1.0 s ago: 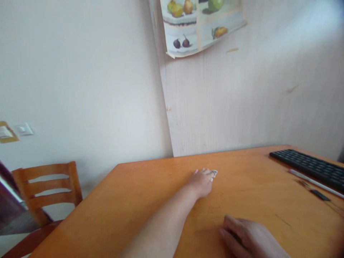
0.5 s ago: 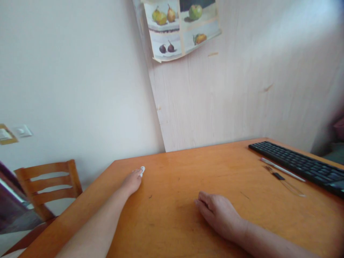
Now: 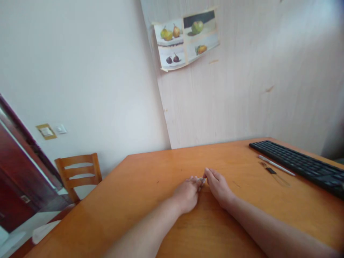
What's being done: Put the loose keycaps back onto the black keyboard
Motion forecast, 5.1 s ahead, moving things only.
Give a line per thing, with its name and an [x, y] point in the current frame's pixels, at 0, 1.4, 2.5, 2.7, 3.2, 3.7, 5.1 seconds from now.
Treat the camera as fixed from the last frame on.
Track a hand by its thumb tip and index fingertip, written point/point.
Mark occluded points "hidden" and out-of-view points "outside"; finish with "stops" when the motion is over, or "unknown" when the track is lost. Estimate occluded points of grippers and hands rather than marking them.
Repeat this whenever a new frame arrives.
crumpled grayish stained wipe: [201, 181] [191, 236] [186, 156] [187, 149] [193, 168] hidden [211, 171]
left hand: [200, 188]/[207, 183] [174, 205]/[173, 191] [177, 184]/[177, 176] [178, 185]/[178, 177] stops
right hand: [206, 169]/[206, 178] [190, 229]/[182, 232] [188, 158]/[188, 160] [186, 153]/[188, 151] [196, 170]/[192, 168] unknown

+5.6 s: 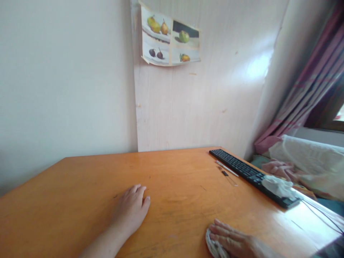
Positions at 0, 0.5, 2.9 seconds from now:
crumpled grayish stained wipe: [215, 244] [182, 161] [184, 153]
right hand: outside/[209, 235] [183, 162]/[181, 163] [184, 159]/[184, 158]

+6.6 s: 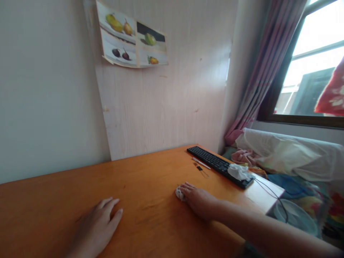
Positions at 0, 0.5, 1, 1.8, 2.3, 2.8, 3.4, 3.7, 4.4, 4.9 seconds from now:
crumpled grayish stained wipe: [181, 193] [174, 165] [170, 151] [130, 192] outside outside outside outside outside outside

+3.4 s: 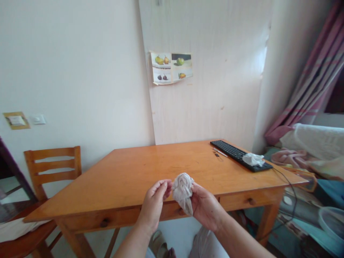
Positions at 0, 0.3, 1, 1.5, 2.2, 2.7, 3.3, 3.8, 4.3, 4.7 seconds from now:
crumpled grayish stained wipe: [183, 191] [183, 193] [174, 186] [135, 188] [178, 182] [168, 182] [246, 174] [168, 184] [161, 184] [156, 183]
left hand: [168, 183]/[172, 183] [175, 189]/[178, 186] [175, 197]/[172, 179] [135, 192]/[138, 184] [175, 178]/[172, 171] [153, 179]/[148, 175] [155, 181]/[152, 181] [152, 183]/[151, 188] [146, 182]/[147, 185] [140, 182]/[141, 185]
right hand: [190, 185]/[183, 180] [189, 186]/[183, 183] [177, 188]/[171, 184] [205, 178]/[202, 173] [189, 176]/[185, 172] [166, 193]/[165, 184] [247, 178]/[243, 174] [166, 197]/[163, 188] unknown

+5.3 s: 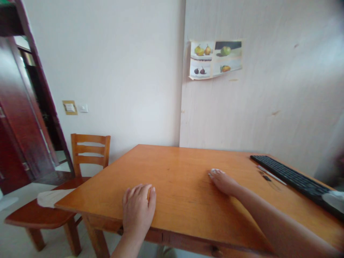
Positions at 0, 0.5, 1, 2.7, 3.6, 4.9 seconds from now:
crumpled grayish stained wipe: [214, 172] [192, 172] [191, 164] [142, 190] [256, 198] [200, 216]
left hand: [155, 191]/[152, 189] [147, 192]/[146, 189] [142, 198]/[140, 184] [139, 200]/[133, 183] unknown
right hand: [212, 178]/[208, 177] [186, 180]/[183, 177] [172, 172]/[172, 167] [140, 208]/[135, 197] [258, 210]/[248, 198] [216, 193]/[208, 189]

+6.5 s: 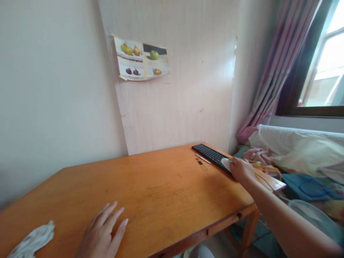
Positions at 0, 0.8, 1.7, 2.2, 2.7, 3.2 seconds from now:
crumpled white tissue: [226, 163] [75, 214] [79, 211] stops
black keyboard: [214, 156] [214, 156] [214, 156] [217, 158] [223, 158] [206, 166]
left hand: [124, 222]/[124, 210] [74, 219]/[79, 205] [151, 206]/[146, 192] [199, 202]/[199, 193] [231, 162]/[239, 170] [236, 181]/[223, 173]
right hand: [232, 164]/[229, 161] [146, 214]/[146, 205] [226, 174]/[233, 158] [230, 171]/[233, 159] [237, 162]/[235, 163] [231, 187]/[227, 175]

